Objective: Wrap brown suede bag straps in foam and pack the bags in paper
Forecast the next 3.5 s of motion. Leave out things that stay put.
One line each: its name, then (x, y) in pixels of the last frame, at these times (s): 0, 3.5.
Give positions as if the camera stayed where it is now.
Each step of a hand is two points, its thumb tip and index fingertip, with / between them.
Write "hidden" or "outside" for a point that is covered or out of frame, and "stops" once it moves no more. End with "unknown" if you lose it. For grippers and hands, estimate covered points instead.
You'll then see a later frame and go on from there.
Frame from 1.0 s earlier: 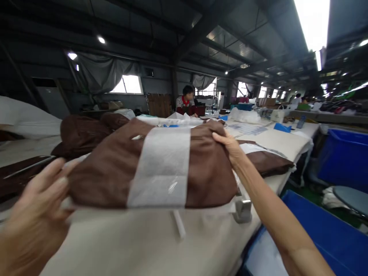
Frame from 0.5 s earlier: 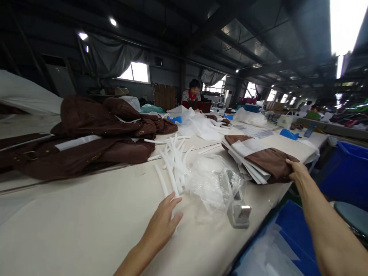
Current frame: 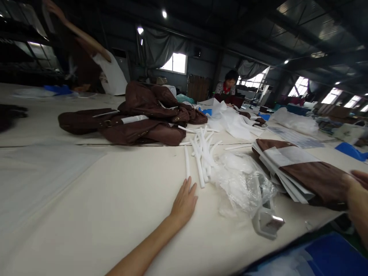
left hand: (195, 197)/(198, 185) (94, 171)/(106, 166)
right hand: (341, 171)/(345, 165) (140, 174)/(137, 166)

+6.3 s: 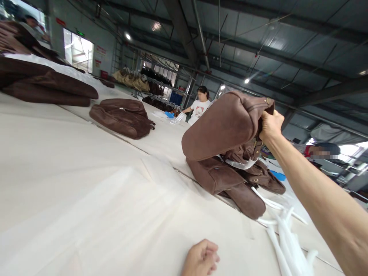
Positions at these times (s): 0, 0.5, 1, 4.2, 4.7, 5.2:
brown suede shoulder bag: (225, 126) (238, 249) outside outside outside outside
left hand: (219, 251)/(217, 252) (189, 216)/(194, 209) (229, 237)/(220, 219) unknown

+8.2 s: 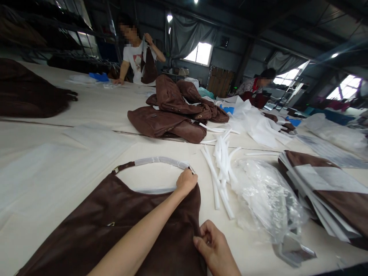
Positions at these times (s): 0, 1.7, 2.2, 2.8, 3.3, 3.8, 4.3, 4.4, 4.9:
brown suede shoulder bag: (127, 230) (182, 206) (188, 200) (177, 208) (146, 210) (125, 237) (123, 241) (123, 243) (120, 236)
small white foam sheet: hidden hidden hidden hidden (267, 198) (258, 188) (197, 173) (197, 174) (198, 164)
right hand: (195, 240)/(201, 242) (250, 198)/(252, 190) (245, 181)/(246, 176) (241, 180)/(244, 181) (272, 197)/(264, 199) (254, 175)/(253, 176) (192, 162)/(194, 170) (192, 162)/(194, 170) (196, 158)/(200, 165)

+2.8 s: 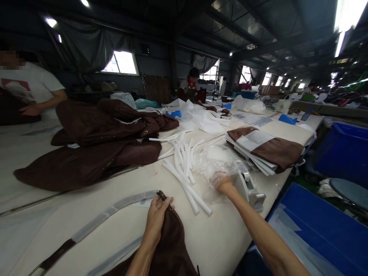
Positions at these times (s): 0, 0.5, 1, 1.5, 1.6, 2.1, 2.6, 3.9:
brown suede shoulder bag: (155, 253) outside outside outside outside outside outside outside
small white foam sheet: hidden (230, 178) (218, 177) (162, 198) (163, 199) (161, 188) (158, 201) (158, 200)
left hand: (172, 196)/(165, 195) (166, 197)/(163, 195) (159, 202)/(159, 200) (155, 205)/(159, 204) (155, 204)/(159, 204) (153, 204)/(158, 205) (154, 206)/(155, 216) (149, 199)/(149, 201)
right hand: (209, 175)/(212, 174) (232, 176)/(229, 180) (210, 169)/(212, 169) (150, 191)/(158, 196) (150, 192)/(158, 196) (155, 183)/(163, 186) (146, 206)/(155, 205) (157, 191)/(159, 194)

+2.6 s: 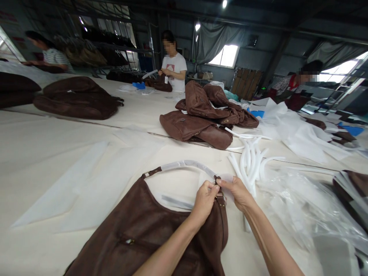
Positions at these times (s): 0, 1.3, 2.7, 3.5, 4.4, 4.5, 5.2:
brown suede shoulder bag: (155, 238) (154, 244) (161, 225) (154, 239) (159, 240) (163, 243) hidden
small white foam sheet: (225, 184) (224, 183) (211, 184) (214, 190) (230, 201) (237, 205) hidden
left hand: (219, 184)/(215, 192) (218, 176)/(216, 177) (219, 182)/(218, 186) (216, 180)/(215, 187) (232, 188)/(233, 193) (240, 192)/(238, 197) unknown
right hand: (217, 181)/(220, 184) (227, 175)/(225, 178) (216, 182)/(217, 192) (212, 186)/(213, 191) (244, 205)/(237, 209) (243, 207)/(241, 213) (287, 251)/(290, 267)

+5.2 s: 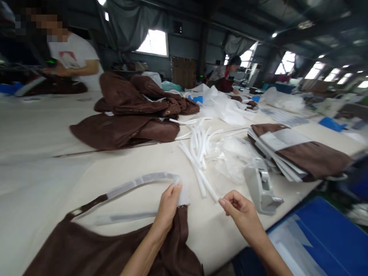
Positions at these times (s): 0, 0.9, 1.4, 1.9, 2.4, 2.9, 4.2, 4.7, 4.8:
brown suede shoulder bag: hidden (174, 233) (176, 238) (105, 266) (104, 260) (118, 252) (114, 255) outside outside
piece of clear tape: hidden (272, 187) (280, 208) (205, 199) (182, 191) (188, 191) hidden hidden hidden
right hand: (221, 198)/(226, 207) (274, 185)/(276, 193) (280, 209)/(282, 217) (207, 200)/(211, 207) (180, 192)/(192, 196) (188, 193)/(194, 197) (178, 193)/(177, 196) (173, 192)/(175, 193) (173, 192)/(176, 195)

